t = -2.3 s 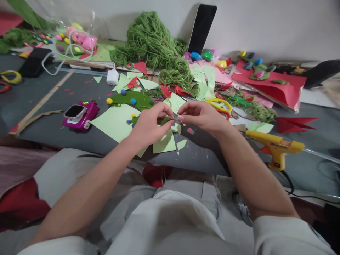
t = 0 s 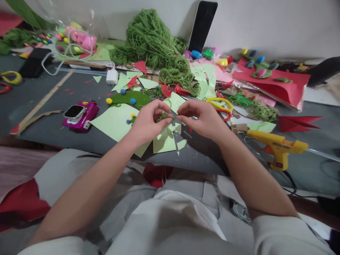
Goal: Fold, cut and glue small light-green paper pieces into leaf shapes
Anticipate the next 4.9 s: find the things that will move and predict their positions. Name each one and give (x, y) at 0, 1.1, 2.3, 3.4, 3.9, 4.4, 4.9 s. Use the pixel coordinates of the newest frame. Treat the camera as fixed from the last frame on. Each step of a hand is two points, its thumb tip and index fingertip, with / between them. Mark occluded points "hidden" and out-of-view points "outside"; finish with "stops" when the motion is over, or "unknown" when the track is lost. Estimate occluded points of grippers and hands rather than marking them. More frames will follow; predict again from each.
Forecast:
light-green folded paper leaf cutout: (170, 117) (167, 115) (163, 119) (167, 115) (166, 117) (161, 115) (163, 114)
left hand: (175, 121)/(168, 113) (174, 117)/(166, 110) (170, 117)/(170, 112) (175, 124)/(168, 116) (174, 128)/(170, 113) (172, 124)/(166, 113) (174, 124)/(168, 111)
right hand: (177, 120)/(179, 117) (180, 119)/(177, 113) (178, 121)/(175, 119) (179, 124)/(182, 124) (179, 127)/(179, 128) (179, 124)/(177, 121) (179, 119)/(179, 122)

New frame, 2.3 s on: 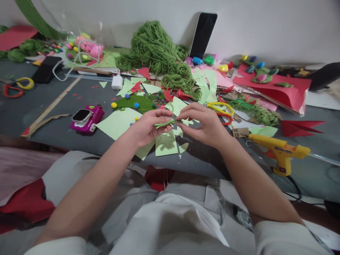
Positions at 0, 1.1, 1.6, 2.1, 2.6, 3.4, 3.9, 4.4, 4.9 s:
light-green folded paper leaf cutout: (166, 123) (169, 119) (168, 121) (164, 119) (165, 118) (164, 119) (162, 118) (160, 123) (172, 127)
left hand: (173, 121)/(172, 116) (177, 128)/(170, 120) (177, 132)/(173, 118) (175, 127)/(169, 117) (177, 127)/(171, 115) (177, 127)/(172, 118) (175, 124)/(170, 118) (163, 118)/(168, 123) (171, 123)/(178, 123)
right hand: (180, 125)/(177, 123) (181, 128)/(184, 128) (181, 131)/(181, 132) (181, 127)/(179, 125) (181, 123)/(181, 125) (181, 123)/(180, 125) (183, 121)/(182, 124) (196, 111)/(192, 111) (178, 120)/(178, 125)

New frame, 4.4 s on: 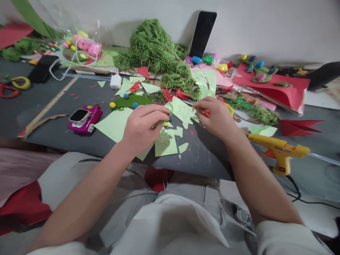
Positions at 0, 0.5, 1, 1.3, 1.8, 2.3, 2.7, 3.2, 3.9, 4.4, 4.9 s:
light-green folded paper leaf cutout: (159, 123) (171, 127) (170, 118) (171, 122) (170, 125) (170, 127) (170, 129) (169, 131) (168, 135) (169, 139) (171, 138)
left hand: (162, 118)/(168, 123) (171, 123)/(177, 123) (170, 109)/(168, 118) (176, 119)/(170, 123) (177, 124)/(169, 131) (174, 119)/(170, 130) (177, 125)/(169, 134) (173, 120)/(166, 131) (168, 137)/(172, 135) (173, 139)/(167, 143) (173, 134)/(166, 139)
right hand: (196, 111)/(191, 111) (178, 120)/(178, 125) (179, 121)/(183, 124) (177, 124)/(180, 125) (176, 130)/(181, 130) (176, 130)/(181, 130) (175, 134)/(180, 134) (177, 133)/(180, 135) (176, 136)/(178, 137) (176, 137)/(179, 139) (174, 129)/(176, 131)

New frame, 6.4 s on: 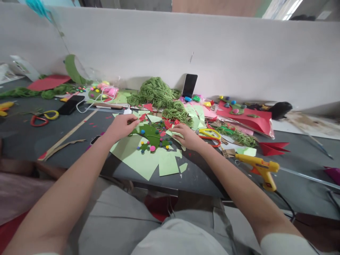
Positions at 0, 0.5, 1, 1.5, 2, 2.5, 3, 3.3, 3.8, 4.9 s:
light-green folded paper leaf cutout: (137, 127) (143, 132) (152, 137) (172, 139) (172, 141) (169, 141) (168, 138) (170, 134) (171, 137) (171, 146)
left hand: (140, 122)/(137, 126) (146, 128)/(143, 131) (153, 133)/(151, 135) (173, 140)/(173, 142) (175, 140)/(170, 144) (171, 138)/(168, 141) (168, 137)/(169, 136) (168, 139)/(168, 132) (172, 139)/(170, 137) (173, 144)/(170, 139)
right hand: (172, 136)/(167, 132) (192, 124)/(195, 126) (236, 113)/(231, 120) (183, 133)/(179, 140) (178, 137)/(177, 144) (177, 141)/(181, 146) (171, 141)/(172, 147) (173, 136)/(171, 142) (170, 140)/(172, 144) (174, 150)/(176, 151)

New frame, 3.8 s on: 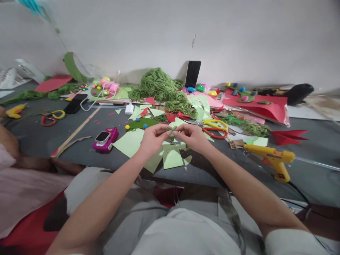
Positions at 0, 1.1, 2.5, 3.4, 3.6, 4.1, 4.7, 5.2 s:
light-green folded paper leaf cutout: (173, 130) (174, 139) (172, 140) (174, 144) (174, 145) (175, 144) (174, 140) (172, 135)
left hand: (175, 132)/(172, 130) (176, 137)/(173, 132) (175, 138)/(171, 134) (177, 145)/(173, 139) (176, 147)/(173, 143) (174, 146)/(174, 142) (176, 138)/(172, 134) (172, 131)/(168, 129)
right hand: (172, 133)/(175, 137) (177, 143)/(180, 144) (174, 140)/(175, 142) (178, 141)/(176, 142) (179, 143)/(178, 145) (178, 143)/(178, 144) (176, 137)/(175, 139) (177, 135)/(176, 137)

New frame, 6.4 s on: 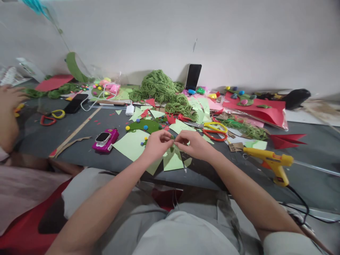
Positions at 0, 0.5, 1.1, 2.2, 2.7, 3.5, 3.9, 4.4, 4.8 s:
light-green folded paper leaf cutout: (174, 145) (172, 134) (153, 120) (101, 102) (161, 126) (171, 129) (169, 133) (171, 132) (174, 141)
left hand: (174, 143)/(171, 140) (171, 132)/(166, 130) (153, 121)/(147, 117) (100, 101)/(93, 100) (160, 124)/(155, 120) (170, 132)/(168, 128) (167, 129)/(163, 126) (169, 132)/(166, 128) (174, 138)/(174, 135)
right hand: (177, 144)/(177, 146) (178, 139)/(178, 142) (185, 136)/(187, 140) (211, 131)/(208, 133) (172, 139)/(168, 133) (169, 136)/(171, 136) (173, 136)/(176, 138) (182, 131)/(179, 129) (172, 136)/(174, 138)

